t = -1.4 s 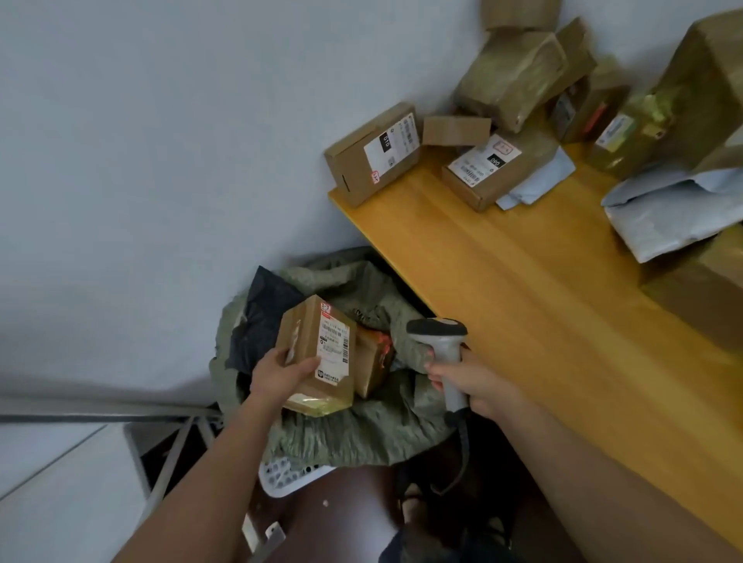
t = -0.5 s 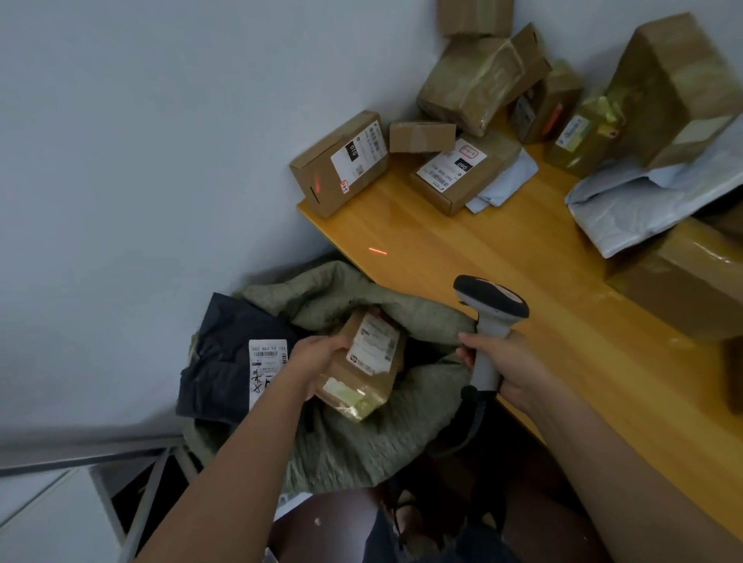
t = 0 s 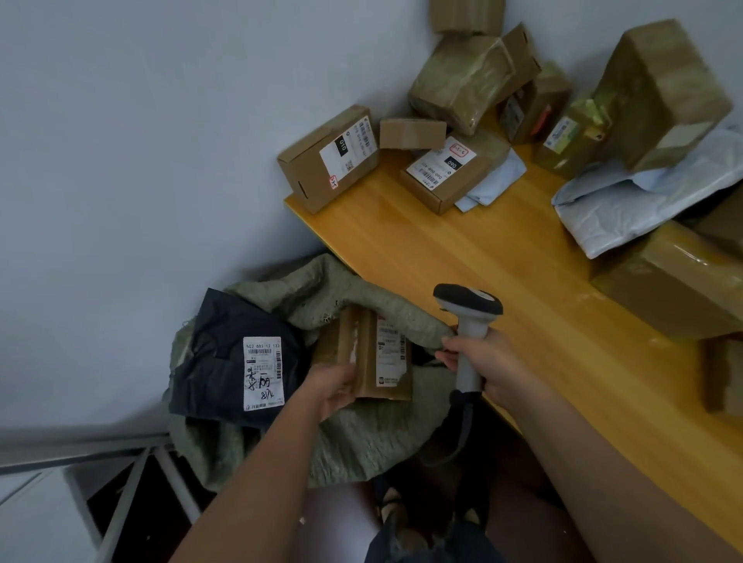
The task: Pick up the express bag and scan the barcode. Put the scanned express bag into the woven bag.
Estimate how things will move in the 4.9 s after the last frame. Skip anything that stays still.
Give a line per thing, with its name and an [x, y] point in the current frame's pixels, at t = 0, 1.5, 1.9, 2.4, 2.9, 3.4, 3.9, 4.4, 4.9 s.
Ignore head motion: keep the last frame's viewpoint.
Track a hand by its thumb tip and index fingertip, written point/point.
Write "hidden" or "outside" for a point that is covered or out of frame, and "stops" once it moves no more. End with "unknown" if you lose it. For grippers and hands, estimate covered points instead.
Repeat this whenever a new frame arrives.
gray corded barcode scanner: [471, 330] [577, 204] [563, 177] [514, 203] [515, 248] [560, 211] [690, 122] outside outside
green woven sack: [319, 383] [319, 366] stops
small taped cardboard box with red-marked label: [366, 354] [371, 378] stops
flat cardboard box with 060 label and red stamp: [453, 166] [474, 153] [467, 191] [457, 242] [468, 281] [466, 229] [436, 204] [458, 220] [445, 228]
left hand: [360, 372]/[358, 374] [451, 216]/[444, 180] [441, 235]/[439, 234] [408, 244]/[410, 245] [453, 250]/[450, 255] [459, 244]/[428, 215] [440, 219]/[403, 193] [472, 238]/[430, 210] [467, 246]/[431, 232]
right hand: [440, 339]/[444, 335] [556, 198]/[559, 198] [547, 169]/[557, 168] [500, 205]/[510, 201] [496, 250]/[511, 244] [554, 190]/[551, 204] [699, 76]/[643, 130] outside outside

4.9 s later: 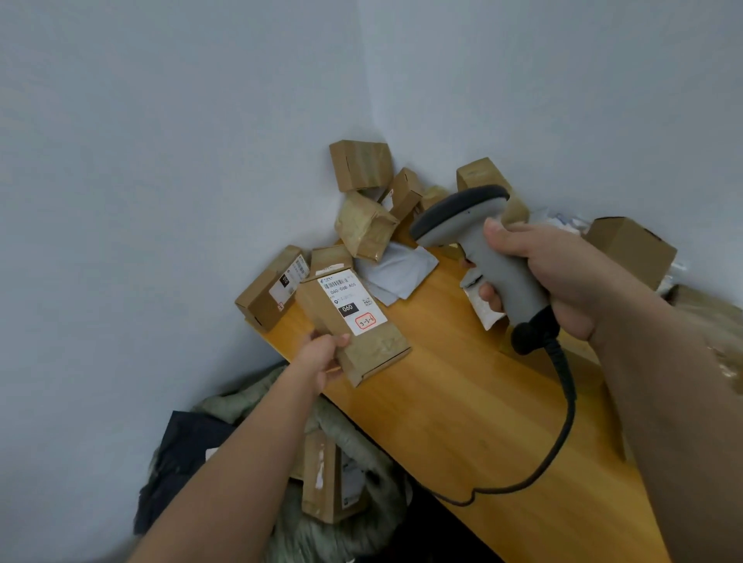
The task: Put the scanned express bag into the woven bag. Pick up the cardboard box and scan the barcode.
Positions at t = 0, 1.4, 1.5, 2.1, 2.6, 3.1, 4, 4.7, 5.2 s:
gray corded barcode scanner: [491, 250] [363, 316] [372, 300] [418, 272] [404, 306] [415, 312] [461, 315] [563, 328] [610, 325]
flat cardboard box with 060 label and red stamp: [353, 325] [255, 438] stops
flat cardboard box with labels on both sides: [330, 258] [330, 258] [330, 258] [332, 272] [365, 338] [361, 332] [381, 293] [487, 383] [447, 325]
left hand: [351, 341]/[331, 333] [256, 370]/[256, 362] [273, 347]/[271, 339] [333, 289]/[316, 300] [353, 375]/[334, 366] [358, 350]/[342, 334] [349, 300]/[323, 274] [434, 370]/[439, 286] [433, 357]/[422, 353]
right hand: [476, 218]/[461, 251] [349, 299]/[351, 317] [361, 283]/[361, 297] [412, 260]/[408, 273] [389, 301]/[399, 304] [394, 306]/[407, 300] [428, 306]/[438, 312] [525, 376]/[543, 325] [591, 312]/[593, 309]

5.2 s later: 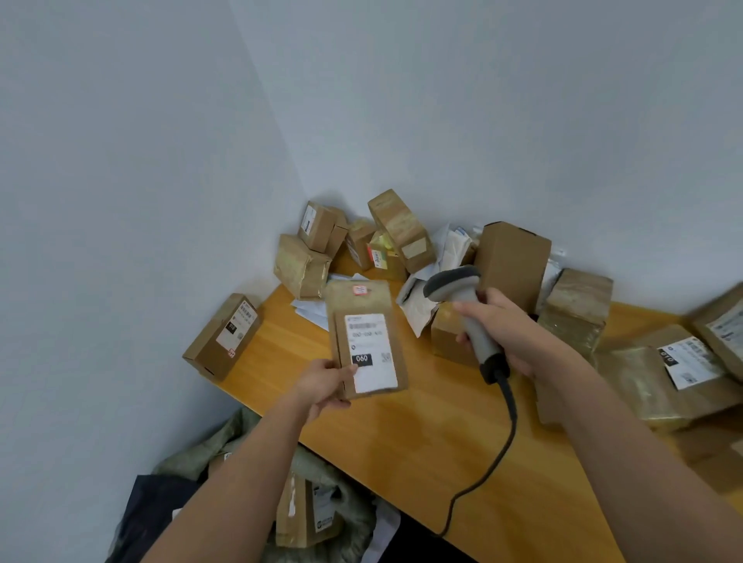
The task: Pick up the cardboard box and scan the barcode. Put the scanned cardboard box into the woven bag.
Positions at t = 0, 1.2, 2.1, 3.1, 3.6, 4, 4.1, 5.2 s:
gray corded barcode scanner: [470, 310] [493, 280] [316, 447] [332, 499] [302, 457] [320, 496] [319, 497] [248, 423]
green woven sack: [267, 499] [267, 499] [267, 499] [261, 526] [249, 538] [251, 545] [252, 544] [228, 536]
flat cardboard box with labels on both sides: [366, 338] [339, 339] [217, 545] [208, 504] stops
left hand: [356, 368]/[350, 367] [347, 368]/[344, 365] [191, 555]/[193, 562] outside outside unknown
right hand: [451, 303]/[460, 300] [481, 260]/[463, 266] [295, 476]/[310, 460] [326, 525]/[334, 503] [285, 485]/[293, 470] [314, 526]/[325, 494] [316, 526]/[326, 501] [228, 451]/[237, 451]

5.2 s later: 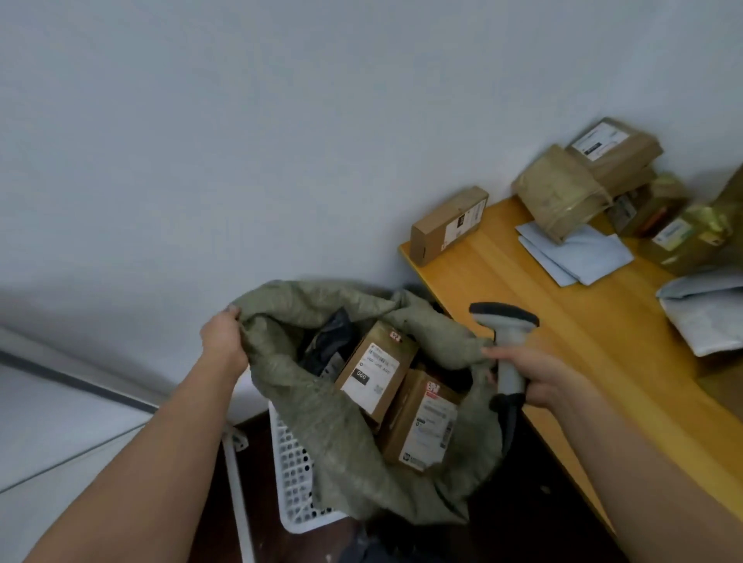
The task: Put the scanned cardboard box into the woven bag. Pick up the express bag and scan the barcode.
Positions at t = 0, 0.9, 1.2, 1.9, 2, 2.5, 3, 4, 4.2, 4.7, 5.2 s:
gray corded barcode scanner: [509, 340] [523, 263] [546, 272] [577, 350] [589, 347] [614, 257] [621, 255] outside outside outside [732, 300]
green woven sack: [371, 400] [373, 381] [377, 370] [378, 399] [378, 398] [377, 379] stops
flat cardboard box with 010 label: [449, 225] [449, 225] [449, 225] [449, 225] [449, 225] [453, 218] [451, 226] [560, 259] [565, 259] [502, 317] [417, 366]
left hand: [245, 309]/[254, 309] [229, 259]/[250, 269] [233, 267]/[249, 285] [351, 325]/[350, 301] [372, 313]/[372, 290] [441, 246]/[427, 216] [438, 239]/[425, 231] [536, 298]/[523, 296] [540, 301]/[525, 299] [458, 319]/[451, 339] [385, 350]/[369, 375]
right hand: [475, 353]/[480, 357] [488, 269]/[497, 271] [512, 277]/[521, 281] [545, 355]/[554, 360] [558, 346]/[567, 349] [589, 246]/[590, 254] [610, 239]/[599, 255] outside outside outside [732, 262]/[704, 286]

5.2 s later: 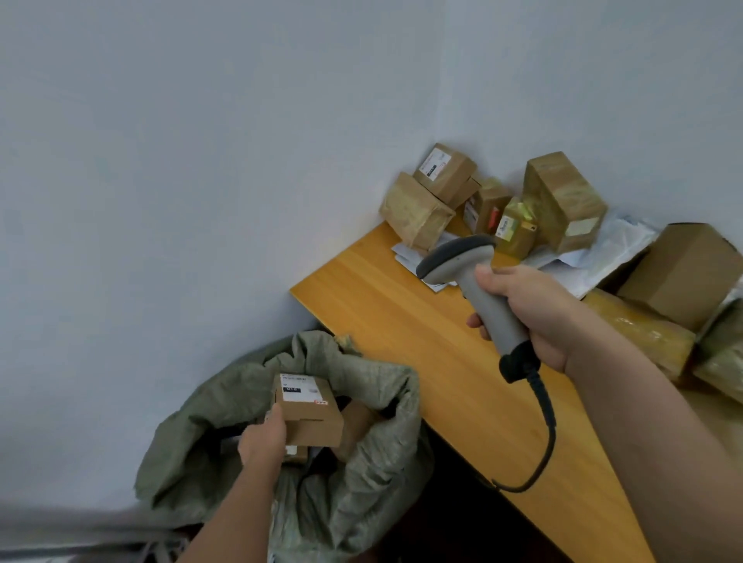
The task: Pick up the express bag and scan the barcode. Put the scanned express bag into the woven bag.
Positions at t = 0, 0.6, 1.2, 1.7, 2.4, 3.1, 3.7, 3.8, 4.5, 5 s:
gray corded barcode scanner: [481, 293] [553, 329] outside outside outside outside outside outside outside outside
flat cardboard box with 010 label: [308, 409] [310, 380] [318, 392] stops
long tape-wrapped cardboard box: [722, 348] [722, 348] [722, 348] [722, 348] outside outside outside [731, 299] [658, 287] [609, 288]
left hand: [274, 402]/[269, 431] [328, 384]/[318, 380] [548, 331]/[546, 312] outside outside/[740, 341] outside outside outside/[727, 335] [687, 334]/[660, 321] [631, 330]/[609, 319]
right hand: [471, 264]/[464, 286] [543, 299]/[533, 312] outside outside outside outside outside outside outside outside

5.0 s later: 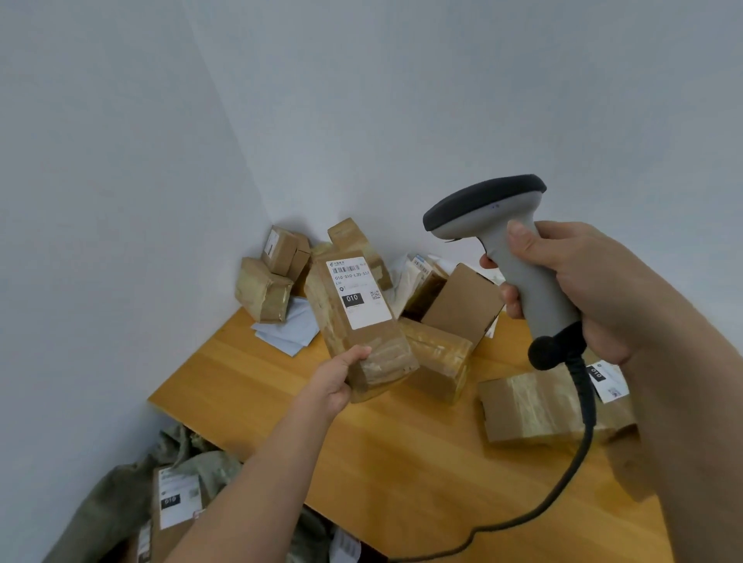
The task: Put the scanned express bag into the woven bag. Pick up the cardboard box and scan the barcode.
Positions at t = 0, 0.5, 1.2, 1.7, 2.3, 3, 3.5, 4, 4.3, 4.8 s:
gray corded barcode scanner: [518, 252] [374, 332] [251, 466] [288, 437] [271, 443] [299, 424] [452, 364] [538, 377] [489, 375] [440, 398]
green woven sack: [168, 511] [168, 511] [168, 511] [146, 561] [147, 552] [176, 535] stops
flat cardboard box with 010 label: [176, 508] [176, 508] [176, 508] [176, 508] [176, 508] [178, 492] [183, 499] stops
long tape-wrapped cardboard box: [361, 324] [244, 429] [145, 552] [150, 557] [183, 516] [193, 539] stops
cardboard box with yellow tape: [433, 359] [433, 359] [433, 359] [433, 359] [433, 359] [433, 359] [433, 359] [453, 304] [427, 357] [404, 345]
left hand: [375, 354]/[370, 348] [248, 433]/[242, 450] outside outside/[98, 558] [172, 547]/[155, 501] [178, 500]/[176, 486] [353, 385]/[354, 363] [417, 358]/[407, 362] [395, 388]/[363, 416] [400, 404]/[359, 396]
right hand: [500, 221]/[483, 241] [356, 313]/[357, 333] [226, 487]/[234, 475] [261, 462]/[279, 450] [249, 461]/[260, 446] [277, 440]/[287, 426] [429, 370]/[439, 362] [514, 385]/[523, 377] [470, 384]/[475, 377] [420, 403]/[422, 396]

